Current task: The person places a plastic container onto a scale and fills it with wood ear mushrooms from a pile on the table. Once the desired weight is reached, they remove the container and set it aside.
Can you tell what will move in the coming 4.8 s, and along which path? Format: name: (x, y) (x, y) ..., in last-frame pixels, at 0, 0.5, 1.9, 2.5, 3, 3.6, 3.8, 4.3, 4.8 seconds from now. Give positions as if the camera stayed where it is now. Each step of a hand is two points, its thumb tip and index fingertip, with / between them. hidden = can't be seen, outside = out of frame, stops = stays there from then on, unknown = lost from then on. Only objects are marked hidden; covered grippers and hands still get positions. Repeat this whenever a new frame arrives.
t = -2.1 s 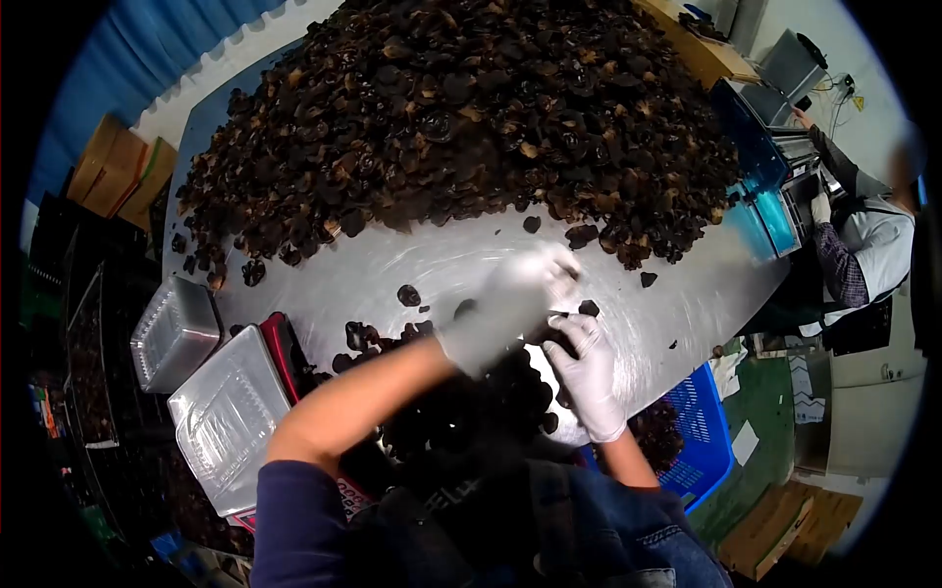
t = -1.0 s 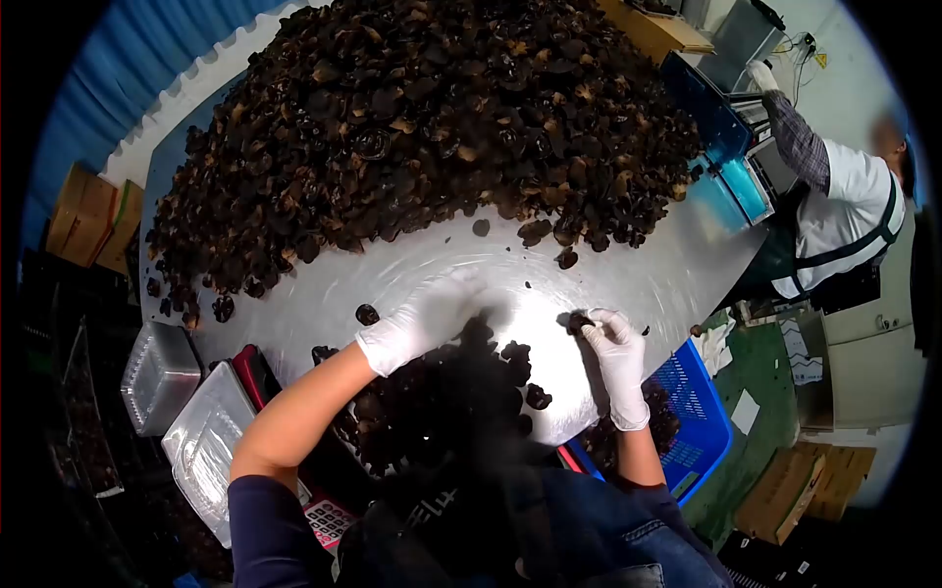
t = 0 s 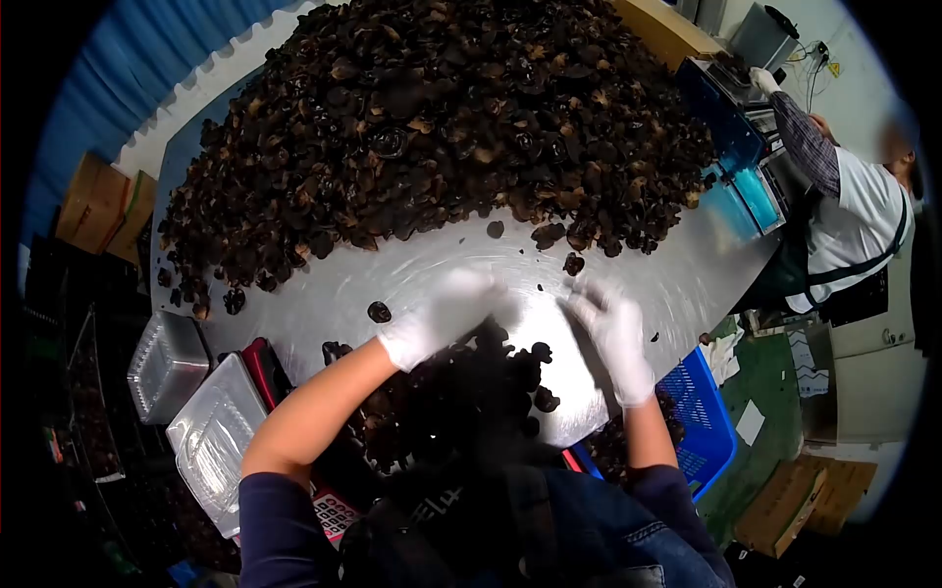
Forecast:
left hand: (497, 298)/(507, 290) (499, 261)/(503, 255) (538, 245)/(529, 237) (530, 376)/(541, 373) (527, 372)/(530, 376) (470, 323)/(485, 316) (413, 294)/(416, 266) (427, 392)/(441, 358) (386, 307)/(382, 264)
right hand: (568, 308)/(574, 296) (579, 243)/(588, 213) (566, 240)/(568, 228) (492, 281)/(481, 243) (698, 405)/(729, 397) (589, 343)/(580, 315) (556, 312)/(542, 290) (454, 392)/(429, 358) (437, 248)/(421, 223)

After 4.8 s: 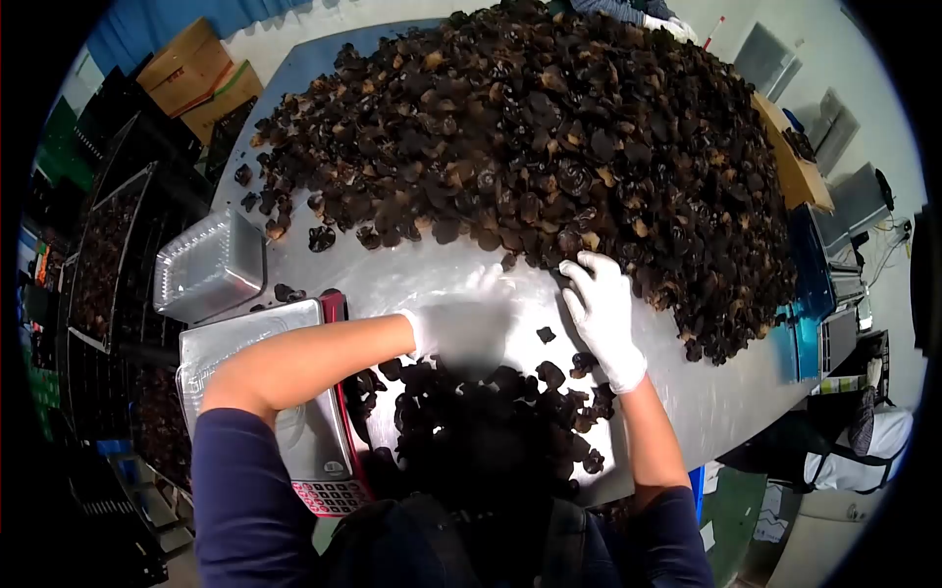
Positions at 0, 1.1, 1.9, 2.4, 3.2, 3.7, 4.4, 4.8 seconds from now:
left hand: (494, 323)/(503, 279) (525, 315)/(527, 307) (528, 328)/(524, 321) (550, 297)/(570, 285) (538, 353)/(545, 338) (559, 268)/(561, 261) (507, 330)/(501, 323) (542, 298)/(545, 281)
right hand: (569, 292)/(568, 264) (578, 344)/(578, 317) (609, 361)/(609, 355) (603, 356)/(615, 336) (666, 472)/(672, 470) (655, 321)/(653, 309) (610, 372)/(611, 362) (567, 321)/(580, 292)

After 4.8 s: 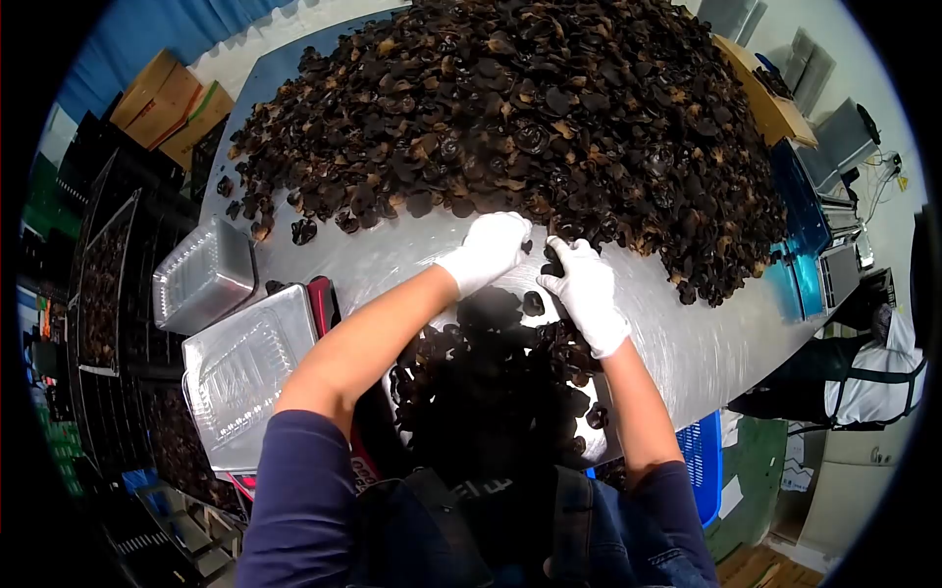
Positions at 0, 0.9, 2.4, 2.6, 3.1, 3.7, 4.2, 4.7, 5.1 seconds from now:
left hand: (521, 255)/(521, 238) (502, 253)/(500, 252) (564, 255)/(565, 240) (563, 253)/(564, 246) (497, 265)/(506, 258) (532, 288)/(523, 288) (516, 250)/(518, 244) (567, 254)/(582, 241) (542, 297)/(551, 283)
right hand: (548, 273)/(557, 243) (609, 266)/(610, 248) (669, 436)/(685, 414) (668, 360)/(677, 348) (598, 330)/(600, 309) (568, 260)/(568, 244) (624, 268)/(624, 262) (616, 272)/(620, 266) (616, 288)/(618, 281)

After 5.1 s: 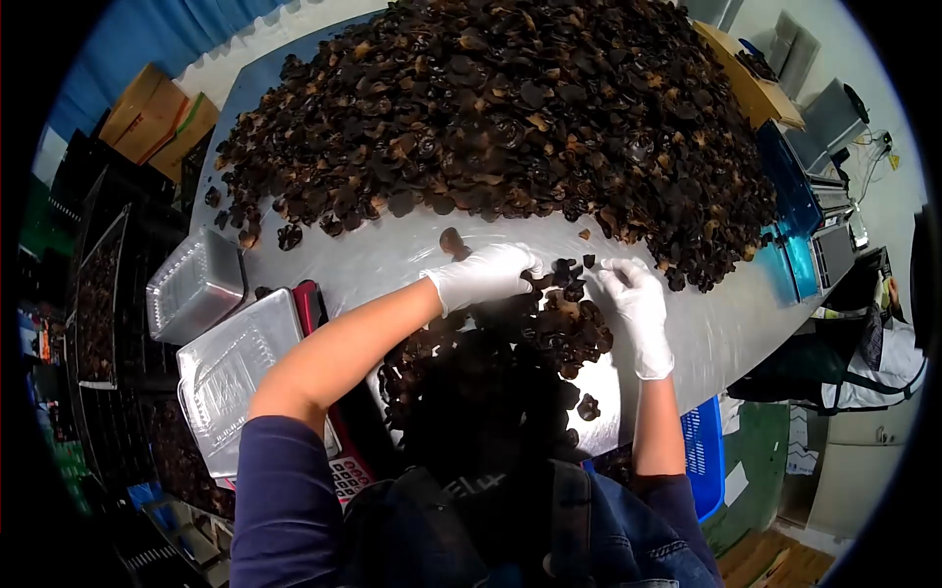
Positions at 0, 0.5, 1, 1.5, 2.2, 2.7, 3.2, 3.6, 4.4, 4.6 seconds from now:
left hand: (526, 290)/(535, 276) (491, 337)/(509, 320) (529, 275)/(533, 265) (551, 246)/(556, 243) (468, 246)/(468, 231) (498, 312)/(518, 293) (481, 276)/(482, 256) (476, 247)/(476, 223) (480, 214)/(491, 196) (468, 214)/(481, 196)
right hand: (600, 277)/(601, 270) (555, 333)/(547, 313) (601, 270)/(600, 262) (664, 435)/(667, 418) (694, 431)/(699, 424) (522, 326)/(517, 286) (559, 248)/(545, 235) (613, 280)/(594, 271) (523, 200)/(519, 187) (514, 200)/(516, 197)

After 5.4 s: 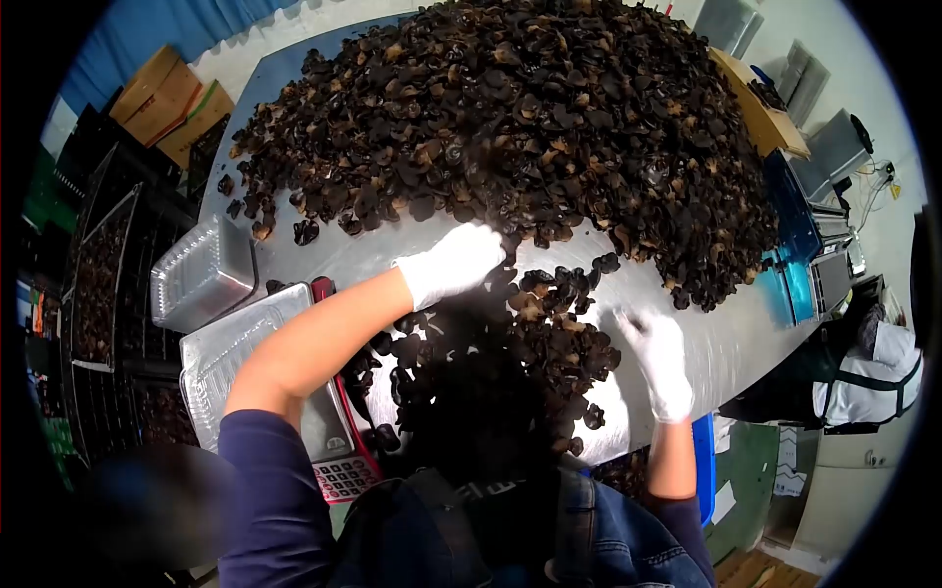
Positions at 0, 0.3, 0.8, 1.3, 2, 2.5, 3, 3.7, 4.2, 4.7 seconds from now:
left hand: (480, 261)/(488, 256) (462, 265)/(473, 257) (453, 240)/(443, 233) (456, 229)/(446, 221) (457, 233)/(454, 219) (434, 272)/(430, 255) (476, 219)/(474, 205) (512, 159)/(509, 160) (499, 182)/(499, 184) (608, 360)/(621, 352)
right hand: (620, 321)/(624, 318) (562, 240)/(567, 222) (651, 399)/(652, 383) (617, 296)/(619, 269) (592, 278)/(596, 261) (522, 183)/(515, 190) (662, 460)/(661, 466) (695, 433)/(701, 435) (581, 273)/(554, 267) (670, 408)/(652, 409)

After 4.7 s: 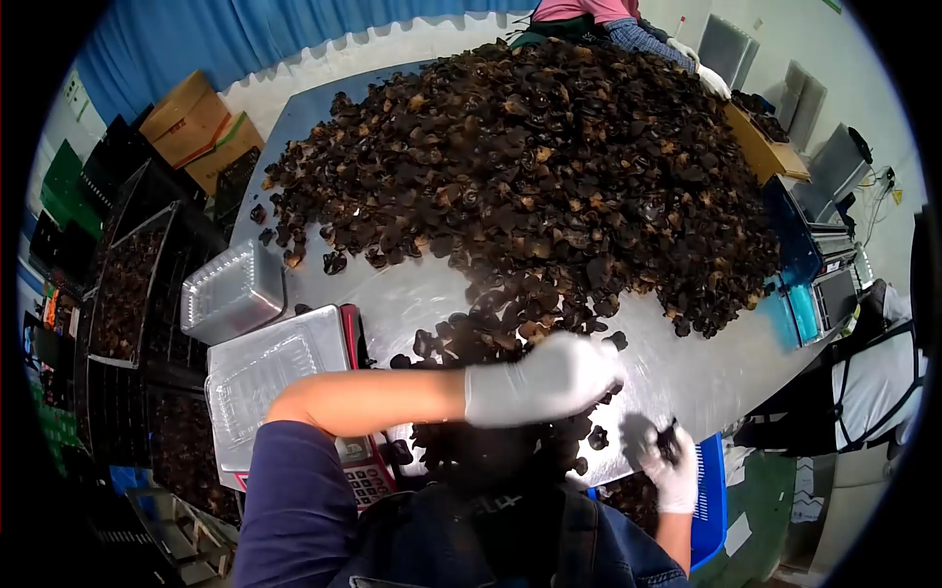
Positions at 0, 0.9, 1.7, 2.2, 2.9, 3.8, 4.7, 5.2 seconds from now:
handful of wood ear mushrooms: hidden hidden (516, 422) (516, 422) (516, 422) (500, 420) (281, 372) (272, 378)
left hand: (604, 373)/(616, 367) (638, 467)/(651, 447) (457, 359)/(461, 317) (252, 354)/(244, 329) (332, 455)/(321, 427) (484, 444)/(488, 393) (255, 390)/(255, 361) (250, 420)/(232, 356)
right hand: (671, 427)/(654, 428) (709, 468)/(713, 461) (609, 382)/(608, 365) (570, 468)/(612, 430) (524, 491)/(565, 434) (503, 449)/(494, 395) (267, 383)/(253, 361) (276, 405)/(248, 355)

